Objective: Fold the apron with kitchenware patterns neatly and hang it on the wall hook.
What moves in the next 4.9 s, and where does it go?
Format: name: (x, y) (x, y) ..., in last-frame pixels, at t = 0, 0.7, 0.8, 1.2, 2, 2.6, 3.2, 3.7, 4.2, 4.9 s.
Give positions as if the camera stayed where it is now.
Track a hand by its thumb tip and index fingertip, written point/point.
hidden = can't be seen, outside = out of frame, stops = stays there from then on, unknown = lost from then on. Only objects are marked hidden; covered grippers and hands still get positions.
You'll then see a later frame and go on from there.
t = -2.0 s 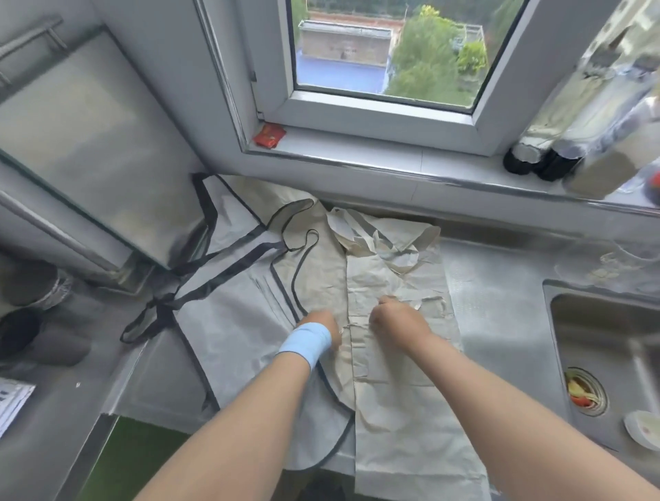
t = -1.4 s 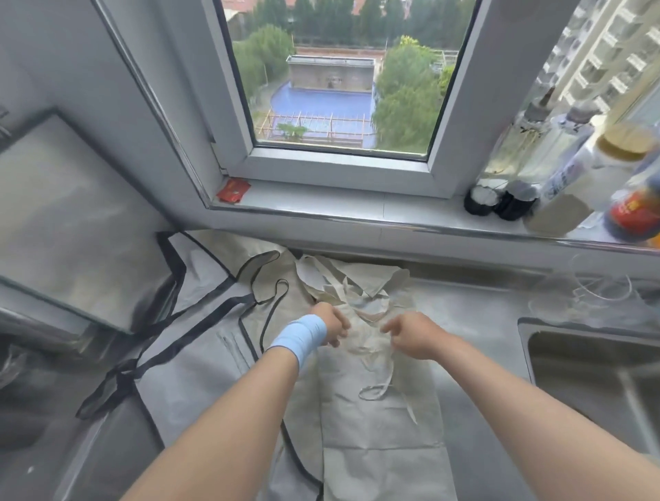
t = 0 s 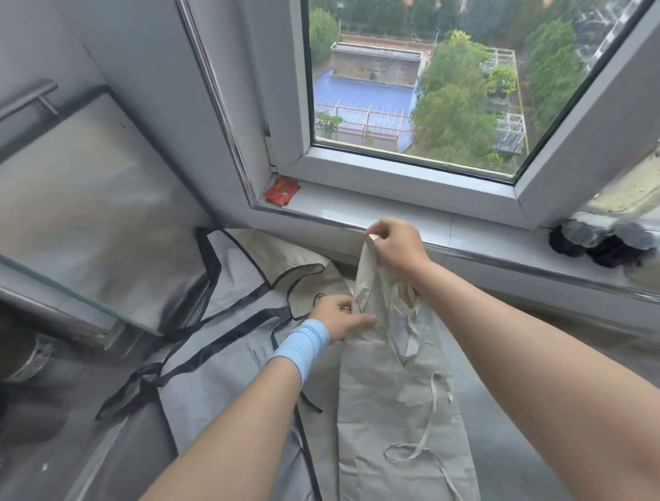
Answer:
beige apron with kitchenware print: (397, 398) (388, 402) (389, 402) (389, 396) (385, 379) (386, 426) (399, 477) outside outside (380, 419)
left hand: (379, 320)/(361, 320) (353, 295)/(360, 284) (351, 295)/(361, 278) (376, 326)/(379, 325) (340, 209)/(327, 178) (359, 434)/(365, 380) outside outside outside outside/(359, 450)
right hand: (371, 238)/(364, 237) (413, 319)/(400, 299) (401, 315)/(395, 309) (407, 317)/(391, 291) (397, 216)/(395, 186) (401, 443)/(402, 416) outside outside outside (414, 500)/(402, 455)

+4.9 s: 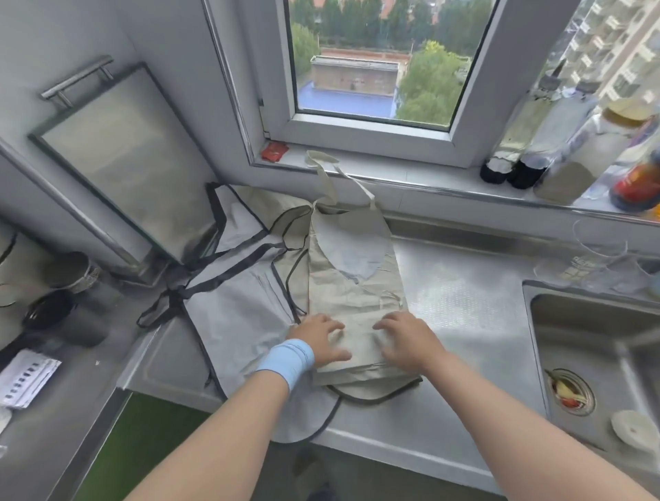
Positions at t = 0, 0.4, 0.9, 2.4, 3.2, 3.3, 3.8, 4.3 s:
left hand: (349, 354)/(343, 327) (330, 349)/(348, 329) (330, 308)/(335, 300) (335, 301)/(341, 272) (336, 273)/(338, 269) (327, 271)/(333, 262) (330, 269)/(329, 248) (342, 303)/(342, 287)
right hand: (382, 348)/(374, 327) (389, 348)/(379, 328) (388, 317)/(381, 294) (408, 301)/(400, 280) (395, 279)/(395, 279) (395, 274)/(397, 274) (384, 281)/(384, 272) (369, 335)/(370, 305)

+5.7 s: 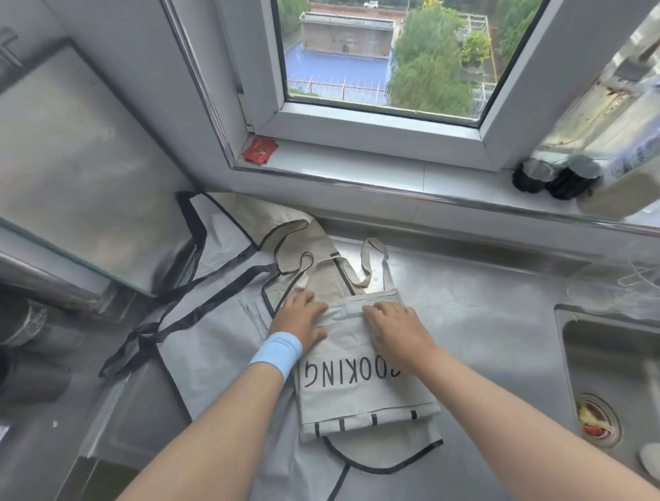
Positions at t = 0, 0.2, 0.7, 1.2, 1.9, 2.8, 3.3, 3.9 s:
beige apron with kitchenware print: (359, 362) (358, 361) (351, 359) (355, 357) (364, 338) (362, 341) (362, 337) (366, 327)
left hand: (326, 331)/(325, 303) (323, 323)/(326, 301) (335, 347)/(338, 340) (344, 404)/(326, 375) (319, 325)/(302, 309) (349, 366)/(336, 316) (336, 344)/(327, 342) (341, 314)/(328, 312)
right hand: (377, 333)/(365, 309) (386, 314)/(377, 308) (363, 356)/(363, 348) (387, 377)/(394, 382) (410, 331)/(413, 331) (375, 378)/(374, 329) (402, 352)/(405, 342) (407, 323)/(409, 315)

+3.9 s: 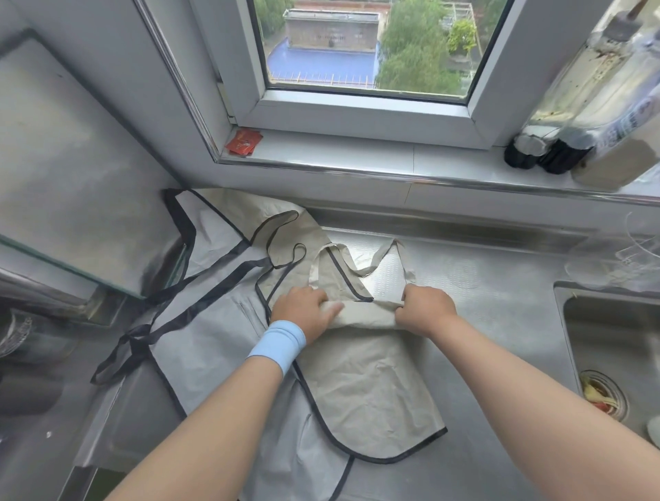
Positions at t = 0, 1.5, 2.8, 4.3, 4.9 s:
beige apron with kitchenware print: (363, 315) (370, 318) (370, 307) (368, 261) (318, 255)
left hand: (336, 303)/(323, 302) (344, 331)/(363, 304) (353, 295)/(342, 297) (374, 277)/(378, 275) (376, 282)/(365, 266)
right hand: (404, 309)/(407, 301) (396, 324)/(374, 303) (392, 300)/(409, 290) (407, 230)/(404, 224) (361, 201)/(339, 181)

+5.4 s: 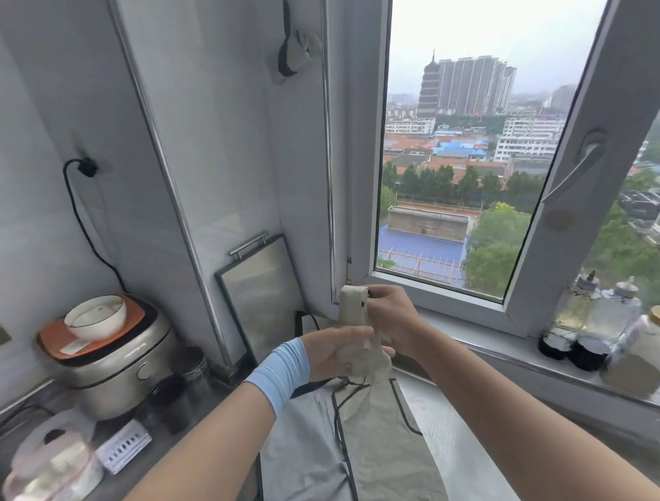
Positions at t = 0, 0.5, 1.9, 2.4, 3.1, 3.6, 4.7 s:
beige apron with kitchenware print: (356, 329) (317, 302) (292, 262) (322, 326) (307, 281) (341, 295) (323, 306)
left hand: (375, 333)/(387, 341) (333, 322)/(340, 315) (300, 266)/(312, 263) (329, 342)/(323, 344) (310, 295)/(316, 283) (330, 296)/(343, 284) (334, 292)/(327, 281)
right hand: (352, 309)/(345, 307) (324, 290)/(313, 285) (342, 296)/(338, 305) (355, 260)/(340, 267) (337, 291)/(332, 293) (345, 268)/(346, 279) (331, 277)/(329, 288)

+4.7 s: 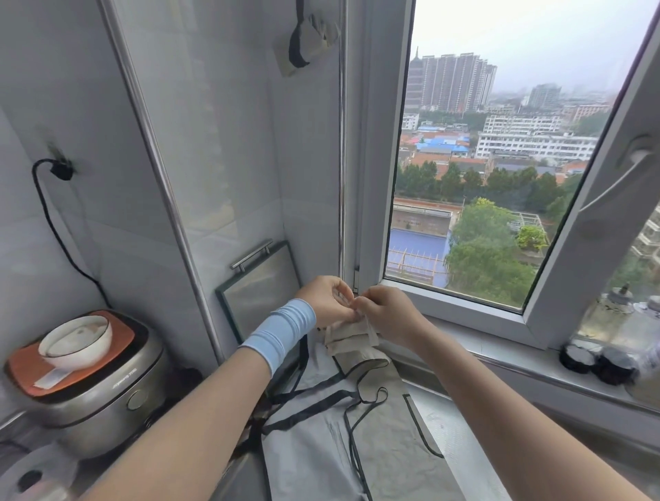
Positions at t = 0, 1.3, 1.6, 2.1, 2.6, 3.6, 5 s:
beige apron with kitchenware print: (351, 334) (364, 316) (356, 299) (321, 262) (302, 202) (296, 3) (279, 19)
left hand: (364, 317)/(354, 304) (367, 308)/(366, 292) (348, 268)/(350, 280) (308, 223)/(306, 233) (301, 182)/(289, 205) outside (257, 6)/outside
right hand: (358, 299)/(356, 312) (360, 273)/(365, 283) (353, 263)/(362, 265) (328, 220)/(323, 231) (302, 157)/(303, 172) outside outside/(297, 1)

